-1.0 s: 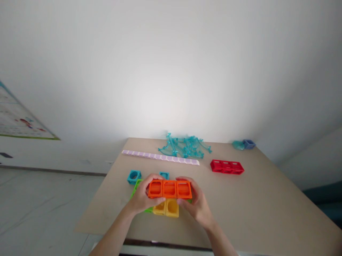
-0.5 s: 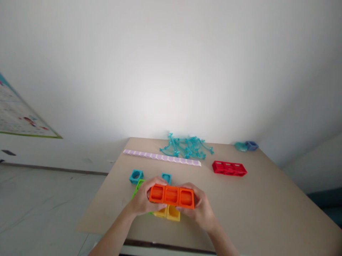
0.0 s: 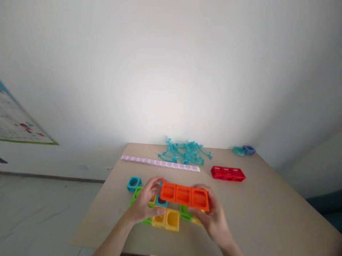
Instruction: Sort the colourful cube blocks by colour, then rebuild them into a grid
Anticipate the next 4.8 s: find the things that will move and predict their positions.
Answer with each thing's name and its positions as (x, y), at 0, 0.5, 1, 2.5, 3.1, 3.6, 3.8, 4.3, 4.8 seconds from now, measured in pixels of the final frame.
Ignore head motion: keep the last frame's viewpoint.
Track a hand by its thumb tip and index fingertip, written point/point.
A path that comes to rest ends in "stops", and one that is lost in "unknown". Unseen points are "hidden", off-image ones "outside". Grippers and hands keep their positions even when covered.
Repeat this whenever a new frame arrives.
row of three orange cubes: (184, 196) (237, 197) (235, 190) stops
green cube: (185, 212) (185, 212) (185, 212) (187, 208) (176, 186) (173, 184) stops
yellow cube: (197, 218) (197, 218) (197, 218) (197, 214) (181, 198) (174, 198) (171, 198) stops
left hand: (165, 211)/(164, 180) (163, 203)/(165, 182) (161, 199)/(165, 182) (167, 228)/(170, 201) (169, 227)/(170, 195) (168, 225)/(167, 190) (164, 224)/(170, 193) (138, 214)/(138, 199) (130, 187)/(130, 181)
right hand: (193, 204)/(197, 190) (247, 204)/(248, 190) (227, 194)/(235, 187) (191, 216)/(190, 201) (182, 200)/(181, 186) (183, 202)/(177, 191) (176, 220)/(176, 192) (174, 221)/(172, 198) (173, 222)/(172, 200)

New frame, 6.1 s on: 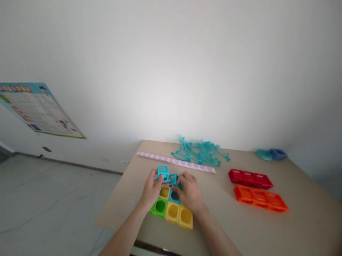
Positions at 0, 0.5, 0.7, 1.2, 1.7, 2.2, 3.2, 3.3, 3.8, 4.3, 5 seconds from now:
light blue cube: (163, 173) (169, 179) (169, 179) (168, 182) (161, 179) (155, 176) (160, 181) (160, 181) (165, 184) (165, 187) (163, 187)
light blue cube: (174, 179) (180, 178) (180, 178) (180, 182) (173, 177) (167, 173) (172, 177) (172, 178) (178, 186) (177, 187) (176, 188)
light blue cube: (175, 196) (175, 196) (175, 196) (175, 196) (175, 196) (175, 192) (189, 187) (190, 187) (193, 185) (190, 187) (189, 189)
left hand: (165, 175)/(162, 176) (172, 186)/(167, 183) (173, 187)/(168, 183) (174, 191)/(164, 174) (169, 185)/(163, 172) (162, 176)/(156, 169) (167, 180)/(163, 173) (167, 181)/(164, 173) (172, 190)/(168, 177) (171, 186)/(168, 178) (169, 185)/(167, 179)
right hand: (175, 185)/(177, 185) (181, 184)/(186, 188) (182, 185)/(189, 189) (180, 187)/(189, 191) (172, 200)/(172, 189) (176, 196)/(177, 195) (198, 184)/(196, 192) (198, 184)/(196, 192) (202, 180)/(197, 187) (199, 181)/(190, 175) (181, 199)/(186, 179)

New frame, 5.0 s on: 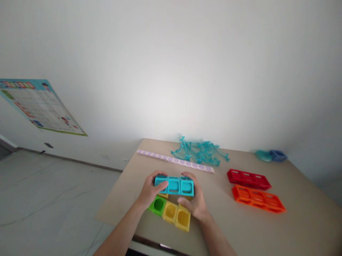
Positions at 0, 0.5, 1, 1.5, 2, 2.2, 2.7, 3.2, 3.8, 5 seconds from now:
light blue cube: (161, 185) (162, 182) (166, 182) (163, 183) (164, 185) (179, 187) (251, 223) (255, 216) stops
light blue cube: (174, 186) (175, 186) (181, 182) (176, 186) (176, 187) (193, 196) (277, 239) (275, 224) stops
light blue cube: (187, 187) (189, 191) (194, 186) (190, 188) (191, 189) (209, 202) (290, 245) (293, 237) (297, 228) (297, 228)
left hand: (168, 182)/(166, 177) (166, 181)/(168, 177) (170, 191)/(169, 173) (170, 194)/(167, 171) (172, 197)/(169, 174) (170, 189)/(169, 171) (169, 184)/(169, 176) (169, 181)/(169, 177) (167, 181)/(168, 178) (163, 180)/(165, 180)
right hand: (180, 196)/(184, 177) (178, 197)/(184, 183) (184, 188)/(191, 182) (180, 193)/(186, 183) (181, 194)/(187, 184) (199, 205)/(204, 194) outside/(285, 230) (249, 197)/(251, 183) (247, 188)/(245, 175) (246, 200)/(252, 181)

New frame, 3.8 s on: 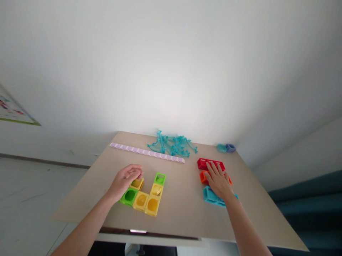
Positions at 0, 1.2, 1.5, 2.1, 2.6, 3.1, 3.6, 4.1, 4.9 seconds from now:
green cube: (160, 179) (160, 179) (160, 179) (161, 180) (160, 182) (162, 185) (156, 186) (168, 180) (140, 170)
green cube: hidden hidden (123, 177) (123, 177) (123, 177) (123, 177) (123, 177) (123, 177) (132, 181)
yellow cube: (157, 191) (157, 191) (157, 191) (156, 190) (152, 190) (150, 184) (143, 183) (153, 181) (153, 181)
pair of joined yellow cubes: (146, 203) (146, 203) (146, 203) (146, 203) (145, 208) (142, 200) (144, 201) (159, 198) (159, 198)
left hand: (140, 171)/(142, 168) (136, 170)/(138, 170) (144, 200)/(146, 181) (147, 219)/(156, 194) (149, 221)/(151, 192) (144, 211)/(150, 188) (146, 211)/(146, 188) (148, 209)/(146, 187) (133, 185)/(131, 186)
right hand: (207, 173)/(207, 163) (205, 181)/(210, 167) (165, 188)/(168, 173) (158, 191)/(165, 176) (162, 185)/(162, 179) (161, 189)/(161, 185) (161, 193)/(156, 186) (173, 180)/(172, 180) (147, 169)/(146, 172)

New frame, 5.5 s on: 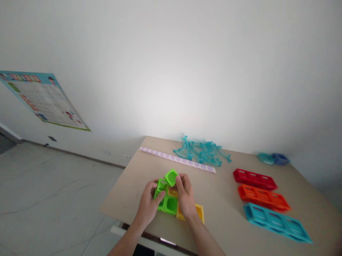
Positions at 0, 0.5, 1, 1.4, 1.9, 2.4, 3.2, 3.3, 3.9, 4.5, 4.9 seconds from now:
green cube: (172, 178) (172, 179) (171, 181) (169, 186) (162, 185) (168, 184) (161, 183) (154, 179) stops
green cube: (161, 186) (155, 184) (155, 181) (155, 186) (150, 185) (155, 185) (148, 185) (142, 182) (143, 185) stops
pair of joined green cubes: (166, 204) (166, 204) (166, 204) (166, 204) (166, 204) (166, 204) (166, 204) (166, 204) (166, 204) (168, 204) (156, 192)
left hand: (164, 191)/(161, 191) (153, 183)/(150, 180) (151, 177)/(153, 174) (159, 183)/(161, 185) (154, 180)/(156, 182) (159, 192)/(154, 177) (155, 188)/(150, 175) (149, 182)/(143, 179) (157, 205)/(162, 198) (169, 209)/(175, 208) (152, 195)/(154, 188)
right hand: (177, 177)/(176, 182) (178, 177)/(176, 182) (177, 178)/(174, 182) (174, 182)/(172, 180) (164, 194)/(165, 182) (168, 190)/(170, 173) (164, 192)/(167, 174) (169, 187)/(171, 172) (177, 185)/(172, 176) (177, 188)/(169, 182) (178, 187)/(171, 180)

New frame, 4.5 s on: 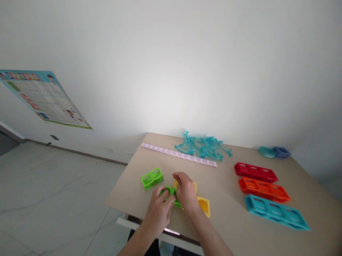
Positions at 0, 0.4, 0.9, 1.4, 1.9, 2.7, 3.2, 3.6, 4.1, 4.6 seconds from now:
green cube: (157, 176) (157, 176) (157, 176) (157, 169) (168, 173) (167, 175) (215, 166) (217, 177) stops
green cube: (148, 181) (148, 181) (148, 181) (154, 181) (166, 187) (166, 190) (207, 172) (212, 182) stops
pair of joined green cubes: (171, 196) (159, 185) (174, 181) (178, 179) (180, 184) (180, 186) (226, 178) (228, 187) stops
left hand: (171, 201)/(178, 200) (155, 188)/(157, 181) (157, 184)/(156, 175) (154, 172)/(154, 167) (171, 184)/(168, 171) (171, 182)/(165, 170) (183, 195)/(185, 178) (174, 191)/(176, 192) (171, 189)/(173, 190) (172, 189)/(174, 190)
right hand: (179, 182)/(172, 176) (180, 181)/(173, 174) (169, 185)/(173, 175) (176, 179)/(179, 171) (179, 175)/(180, 173) (175, 183)/(179, 172) (219, 180)/(227, 173) (221, 191)/(234, 181) (210, 211)/(208, 202) (203, 215)/(201, 197)

